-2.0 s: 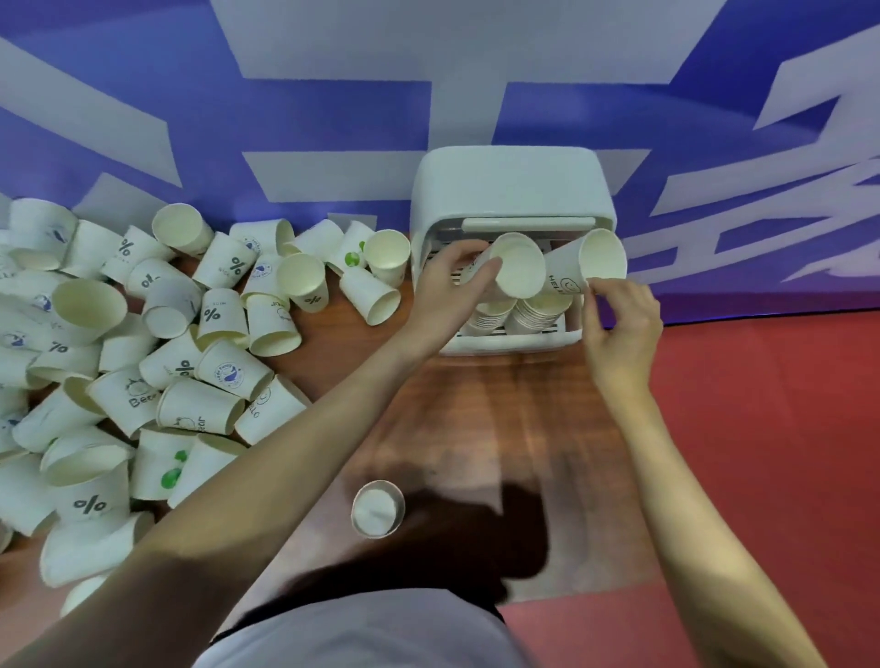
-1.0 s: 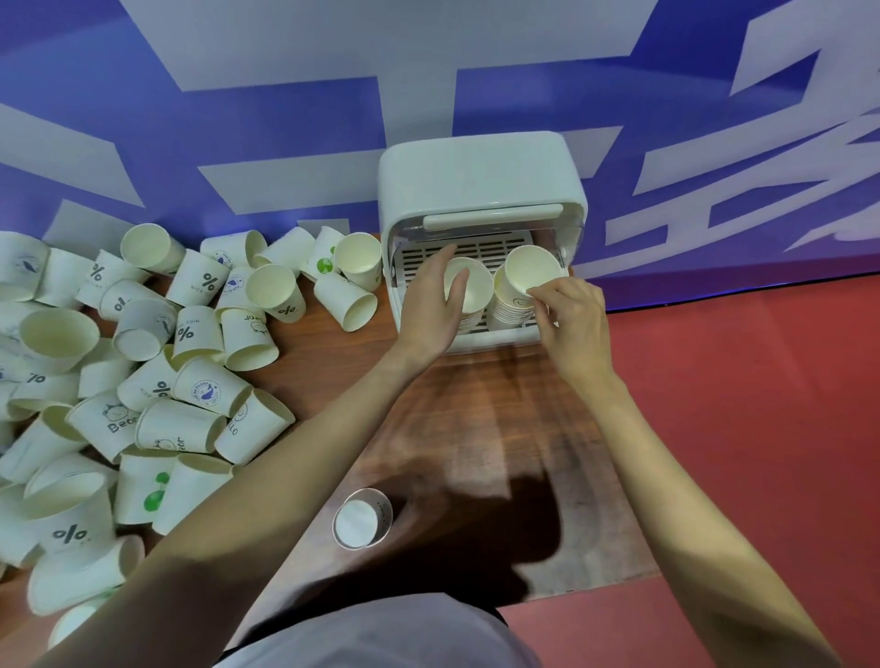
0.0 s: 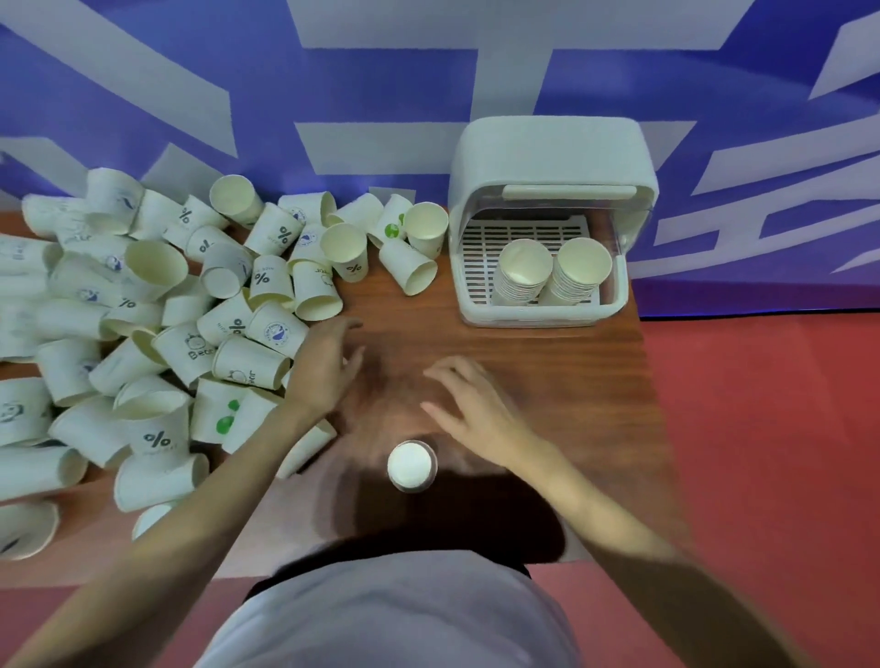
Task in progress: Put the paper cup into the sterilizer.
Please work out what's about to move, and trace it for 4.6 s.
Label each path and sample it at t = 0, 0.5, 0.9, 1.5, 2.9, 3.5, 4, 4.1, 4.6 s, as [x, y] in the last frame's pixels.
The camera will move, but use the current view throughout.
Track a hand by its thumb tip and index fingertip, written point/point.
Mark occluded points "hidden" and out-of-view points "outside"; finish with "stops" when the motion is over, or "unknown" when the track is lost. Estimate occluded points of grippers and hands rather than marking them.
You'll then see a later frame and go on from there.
paper cup with line drawing: [323, 368] [325, 370] [325, 367] [386, 309] [529, 261] stops
HELLO smiley paper cup: [411, 466] [405, 459] [423, 419] [452, 401] [583, 261] stops
white paper cup: [252, 419] [252, 419] [252, 419] [252, 419] [252, 419] [252, 419] [257, 431] [255, 431] [291, 421]
HELLO smiley paper cup: [308, 448] [308, 448] [308, 448] [308, 448] [308, 448] [308, 448] [299, 441] [301, 439] [381, 399]
left hand: [361, 349]/[358, 321] [322, 376]/[328, 354] [319, 361]/[320, 350] [374, 316]/[369, 313] [510, 284]/[515, 279] [318, 339]/[324, 319] [238, 420]/[263, 400] [233, 417]/[264, 401] [278, 403]/[299, 399]
right hand: [424, 404]/[426, 371] [398, 470]/[406, 435] [425, 445]/[442, 391] [450, 396]/[455, 388] [589, 285]/[576, 278] [427, 365]/[433, 332] [307, 436]/[316, 411] [305, 438]/[311, 419] [390, 403]/[389, 404]

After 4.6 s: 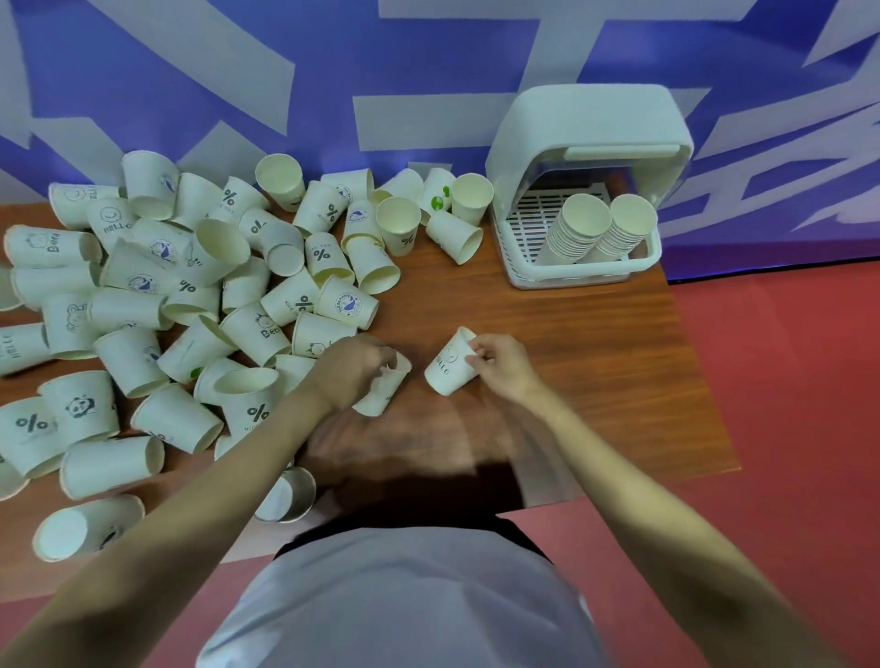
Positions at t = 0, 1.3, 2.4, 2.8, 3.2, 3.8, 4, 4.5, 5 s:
white paper cup: [382, 384] [607, 182] [586, 216] [586, 216] [586, 216] [586, 216] [586, 216] [586, 216] hidden
HELLO smiley paper cup: [454, 361] [643, 206] [634, 214] [634, 214] [634, 214] [634, 214] [634, 214] hidden hidden
large percent-sign paper cup: [250, 401] [250, 401] [250, 401] [254, 402] [257, 403] [288, 342] [369, 309] [549, 218] [615, 183]
paper cup with green print: [293, 373] [293, 373] [293, 373] [293, 373] [301, 385] [363, 363] [444, 317] [637, 229] [662, 188]
left hand: [374, 366]/[390, 362] [600, 206]/[603, 199] [407, 318]/[405, 299] [292, 354]/[284, 334] [248, 406]/[239, 386] [280, 353]/[275, 347] [366, 324]/[364, 318] [544, 240]/[545, 234] [611, 202]/[609, 204]
right hand: [472, 359]/[470, 361] [644, 225]/[633, 224] [504, 319]/[496, 295] [377, 363]/[361, 333] [315, 380]/[303, 350] [387, 357]/[376, 353] [469, 320]/[466, 316] [662, 241]/[656, 238] [673, 202]/[671, 199]

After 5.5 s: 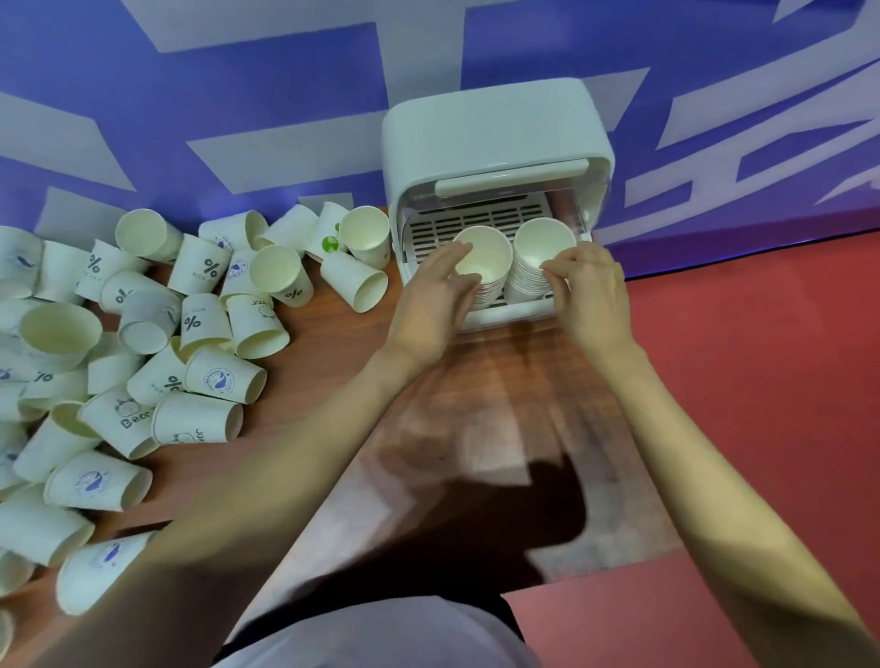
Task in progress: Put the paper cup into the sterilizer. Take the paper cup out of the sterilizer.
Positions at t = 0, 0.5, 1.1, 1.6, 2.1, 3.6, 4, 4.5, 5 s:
stack of paper cups: [480, 271] [480, 271] [484, 237] [490, 223] [493, 213] [493, 221] stops
stack of paper cups: [535, 266] [535, 266] [549, 227] [548, 212] stops
Bear print paper cup: [197, 419] [197, 419] [197, 419] [197, 419] [197, 419] [197, 419] [205, 426] [243, 434] [365, 328]
paper cup with blue logo: [224, 376] [224, 376] [224, 376] [224, 376] [224, 376] [224, 376] [211, 387] [321, 427] [481, 293]
left hand: [472, 289]/[472, 285] [482, 303]/[433, 253] [507, 263]/[470, 233] [502, 251]/[470, 240] [503, 238]/[476, 226] [150, 430]/[141, 422] [150, 433]/[152, 423] [198, 443]/[201, 429] [334, 346]/[342, 332]
right hand: [559, 275]/[554, 281] [532, 285]/[588, 232] [518, 246]/[570, 210] [521, 233]/[566, 215] [535, 237]/[560, 220] [216, 414]/[183, 369] [214, 402]/[174, 361] [299, 421]/[295, 404] [494, 314]/[492, 311]

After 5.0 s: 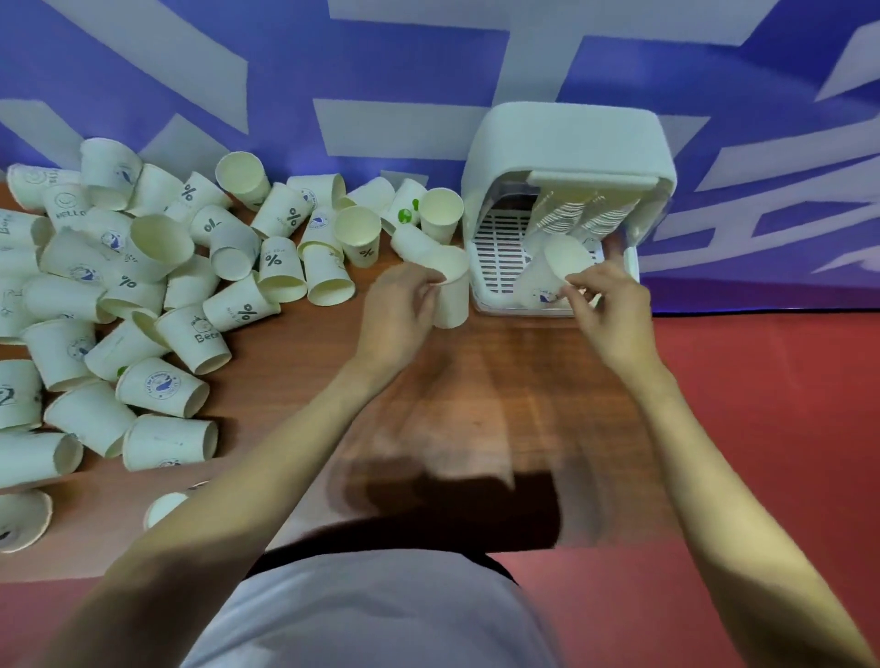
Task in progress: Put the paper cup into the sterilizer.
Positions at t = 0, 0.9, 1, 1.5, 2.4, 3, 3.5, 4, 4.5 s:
Bear print paper cup: [445, 285] [526, 274] [527, 274] [528, 277] [528, 277] [528, 277] hidden hidden hidden
paper cup with blue logo: [553, 271] [575, 271] [575, 270] [576, 269] [576, 269] [576, 269] hidden hidden hidden
paper cup with black print: [357, 236] [357, 236] [357, 236] [357, 228] [354, 229] [528, 230] [534, 260] [528, 266] [528, 266]
plain white paper cup: [413, 244] [413, 244] [413, 244] [413, 244] [425, 247] [617, 237] [591, 263] [578, 266] [578, 266]
left hand: [431, 288]/[438, 278] [521, 287]/[526, 280] [520, 288]/[524, 276] [377, 248]/[369, 232] [358, 243]/[359, 238] [514, 255]/[520, 248] [516, 279]/[527, 272] [427, 275]/[435, 247] [316, 289]/[313, 273]
right hand: [568, 287]/[565, 285] [583, 292]/[581, 282] [582, 291]/[580, 275] [447, 280]/[450, 266] [434, 256]/[437, 259] [626, 259]/[624, 255] [595, 282]/[593, 280] [530, 283]/[530, 266] [438, 231]/[434, 208]

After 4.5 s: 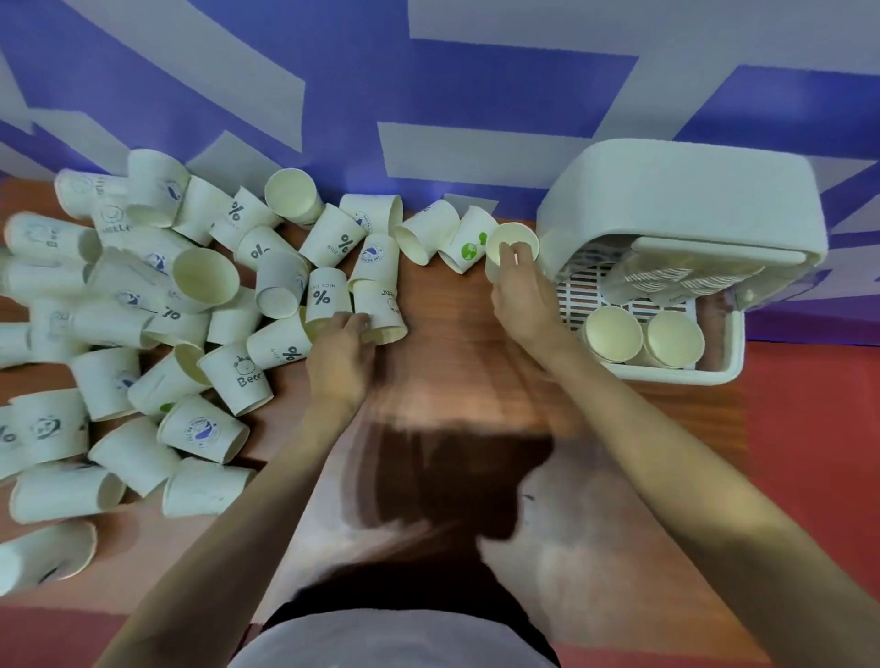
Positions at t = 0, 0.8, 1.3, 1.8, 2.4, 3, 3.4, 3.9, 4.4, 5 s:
paper cup with small lettering: [380, 313] [415, 340] [619, 327] [639, 330] [619, 332] [619, 332] [619, 332] [619, 332] hidden hidden
white paper cup with dark print: [510, 251] [510, 305] [721, 315] [715, 332] [681, 337] [681, 337] [681, 337] [681, 337] hidden hidden
paper cup with blue logo: [375, 262] [375, 262] [375, 262] [375, 262] [375, 262] [375, 262] [386, 261] [419, 312] [599, 337] [648, 328]
paper cup with green print: [467, 240] [467, 240] [467, 240] [467, 240] [467, 240] [468, 237] [462, 247] [500, 274] [711, 315] [707, 329]
left hand: [367, 339]/[364, 319] [392, 325]/[393, 322] [606, 303]/[611, 297] [629, 303]/[629, 300] [545, 321]/[542, 304] [369, 286]/[366, 262] [369, 274]/[368, 277] [399, 288]/[396, 293] [580, 309]/[581, 308] [636, 295]/[635, 295]
right hand: [509, 281]/[506, 251] [527, 325]/[525, 317] [729, 354]/[723, 342] [714, 360]/[709, 350] [631, 358]/[634, 332] [495, 235]/[495, 213] [480, 230]/[484, 215] [512, 290]/[502, 277] [726, 353]/[722, 334] [709, 356]/[700, 342]

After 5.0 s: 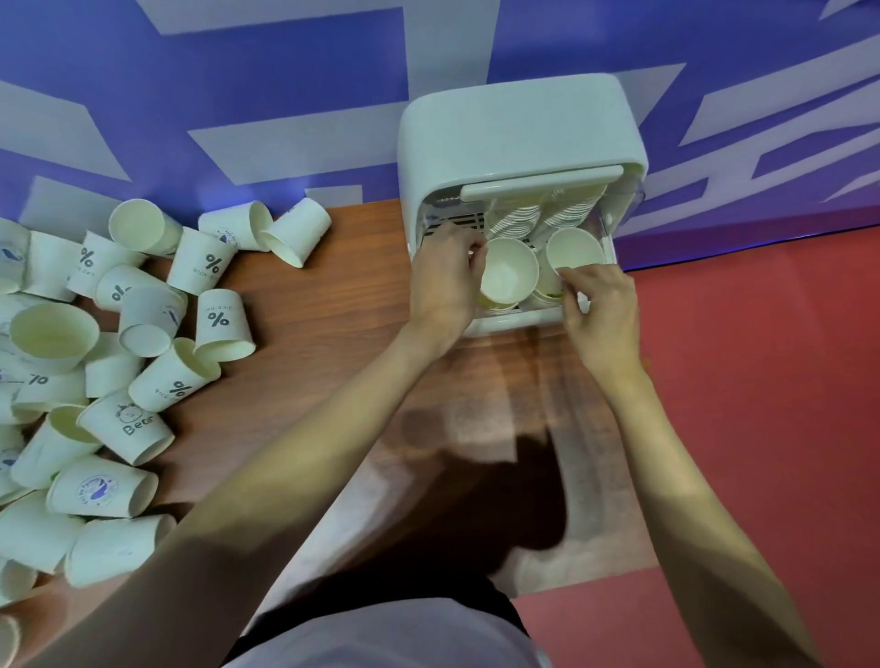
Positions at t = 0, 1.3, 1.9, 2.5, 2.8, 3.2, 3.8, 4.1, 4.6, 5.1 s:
paper cup with green print: [568, 260] [551, 273] [551, 273] [551, 273] hidden hidden hidden hidden hidden hidden
percent-sign paper cup: [223, 325] [223, 325] [245, 326] [304, 350] [417, 295] [500, 266] [493, 283] stops
white paper cup: [297, 231] [297, 231] [309, 266] [383, 287] [538, 249] [577, 251] [552, 271] stops
left hand: [479, 244]/[482, 244] [204, 352]/[203, 323] [200, 332]/[206, 332] [257, 347]/[265, 342] [375, 289]/[386, 289] [466, 242]/[467, 253] [477, 287]/[462, 258] [368, 324]/[357, 310] [95, 416]/[78, 405] [72, 360]/outside
right hand: [571, 286]/[560, 275] [323, 262]/[281, 221] [317, 273]/[288, 251] [391, 324]/[401, 318] [535, 289]/[543, 285] [577, 282]/[582, 281] [554, 307]/[559, 279] [469, 348]/[471, 312] [237, 415]/[232, 365] [105, 336]/[137, 282]

